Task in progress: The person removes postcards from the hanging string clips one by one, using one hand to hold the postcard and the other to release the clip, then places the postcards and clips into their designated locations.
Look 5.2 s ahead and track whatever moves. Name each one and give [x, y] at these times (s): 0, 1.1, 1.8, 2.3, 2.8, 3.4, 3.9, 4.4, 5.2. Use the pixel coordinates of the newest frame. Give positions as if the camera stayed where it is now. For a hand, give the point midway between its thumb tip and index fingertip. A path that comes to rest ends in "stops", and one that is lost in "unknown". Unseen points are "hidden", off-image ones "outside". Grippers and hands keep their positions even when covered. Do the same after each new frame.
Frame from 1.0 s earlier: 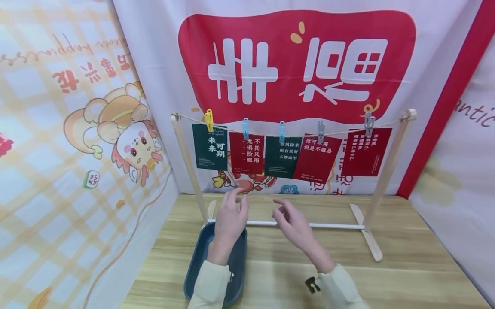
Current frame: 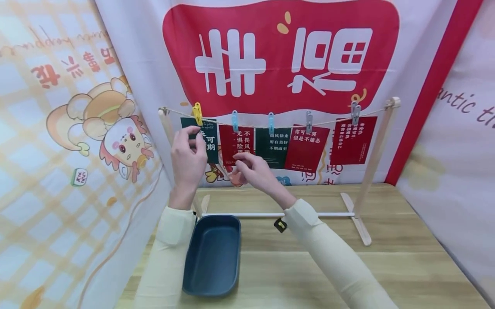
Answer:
green postcard with large white characters: [207, 142] [207, 142] [203, 142] [201, 145] [199, 146] [198, 148] [197, 151] [196, 156] [200, 165]
left hand: [197, 131] [191, 98] [198, 103] [198, 105] [198, 107] [202, 108] [200, 106] [196, 102] [184, 102]
right hand: [231, 161] [215, 152] [210, 153] [207, 153] [205, 154] [205, 155] [205, 160] [205, 164] [211, 174]

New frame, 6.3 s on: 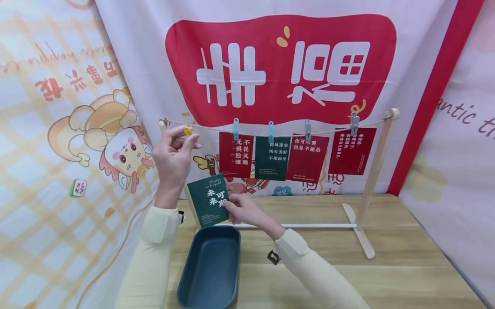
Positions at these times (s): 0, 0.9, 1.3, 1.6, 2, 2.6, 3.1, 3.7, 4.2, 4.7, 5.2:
yellow clothespin: [188, 131] [189, 152] [187, 163] [187, 171] [191, 181] [201, 205] [207, 220] [218, 229] [221, 241] [221, 245] [221, 249]
green postcard with large white characters: [210, 201] [228, 206] [239, 209] [254, 211] [270, 216] [282, 228] [293, 234] [308, 244] [326, 259] [339, 268] [346, 271]
left hand: [190, 131] [182, 152] [180, 165] [181, 172] [186, 185] [196, 208] [202, 219] [212, 228] [216, 239] [216, 245] [215, 247]
right hand: [220, 206] [235, 211] [246, 216] [261, 219] [278, 224] [289, 235] [301, 241] [315, 251] [332, 264] [346, 274] [356, 277]

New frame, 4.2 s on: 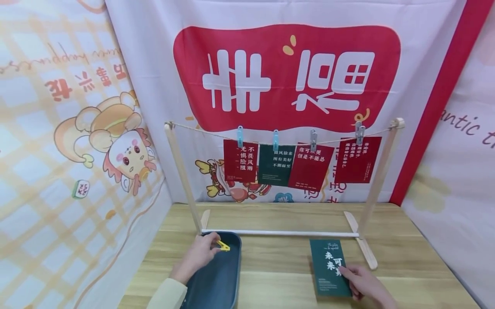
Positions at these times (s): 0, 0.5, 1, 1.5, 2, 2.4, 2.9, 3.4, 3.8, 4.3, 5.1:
yellow clothespin: [223, 246] [223, 251] [222, 255] [221, 256] stops
green postcard with large white characters: [330, 268] [344, 276] [348, 275] [346, 273] [341, 272] [334, 286] stops
left hand: [217, 245] [217, 250] [216, 253] [212, 254] [209, 251] [213, 241] [210, 224] [219, 211] [224, 188] [223, 155] [229, 138]
right hand: [335, 273] [349, 283] [359, 287] [362, 288] [358, 283] [351, 263] [334, 244] [298, 235] [291, 215] [278, 196] [261, 180]

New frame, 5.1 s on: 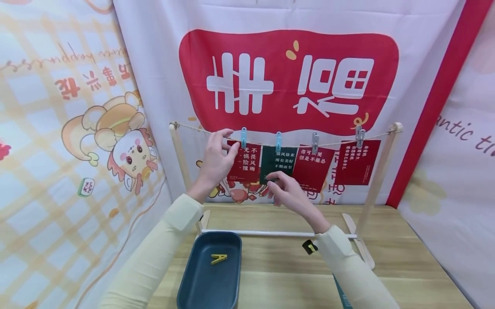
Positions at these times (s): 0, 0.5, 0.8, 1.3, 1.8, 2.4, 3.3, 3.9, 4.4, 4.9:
red postcard with two columns of large characters: [245, 163] [245, 163] [245, 163] [246, 163] [243, 166] [243, 169] [241, 171] [240, 173] [241, 177] [242, 185]
left hand: [234, 139] [241, 129] [243, 128] [245, 131] [244, 135] [245, 138] [247, 137] [244, 127] [240, 123] [242, 124]
right hand: [263, 180] [255, 173] [254, 170] [252, 169] [248, 170] [248, 172] [247, 173] [246, 176] [247, 180] [249, 187]

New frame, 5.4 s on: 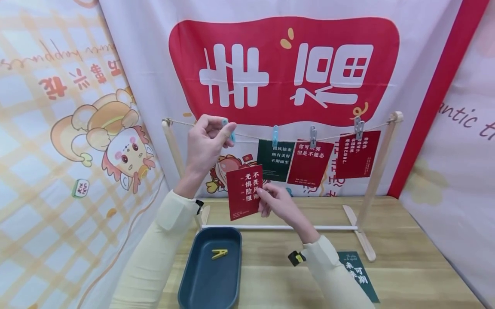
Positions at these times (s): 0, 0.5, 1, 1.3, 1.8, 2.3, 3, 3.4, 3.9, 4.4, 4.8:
light blue clothespin: [229, 130] [219, 139] [219, 150] [217, 162] [215, 171] [214, 183] [211, 204] [219, 224] [226, 249] [224, 261] [224, 263]
red postcard with two columns of large characters: [245, 192] [255, 208] [268, 220] [276, 227] [286, 233] [306, 237] [327, 249] [335, 258] [346, 267] [354, 276] [354, 275]
left hand: [227, 125] [215, 133] [213, 150] [212, 163] [208, 173] [204, 184] [203, 205] [213, 227] [218, 250] [217, 261] [217, 262]
right hand: [253, 194] [262, 207] [272, 217] [281, 223] [293, 232] [311, 237] [328, 248] [337, 256] [350, 267] [359, 273] [361, 274]

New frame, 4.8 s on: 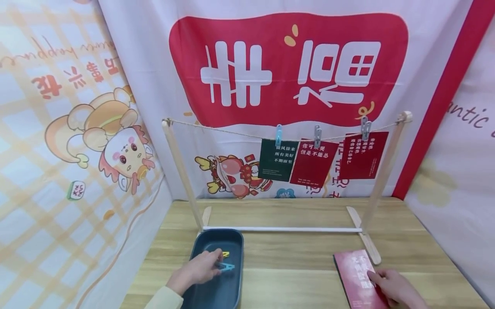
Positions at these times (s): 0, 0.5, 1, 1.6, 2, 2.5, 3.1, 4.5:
left hand: [218, 266] [216, 266] [216, 268] [216, 267] [215, 264] [216, 264] [221, 248] [239, 193]
right hand: [366, 279] [366, 278] [364, 276] [360, 275] [359, 278] [358, 279] [352, 260] [330, 209]

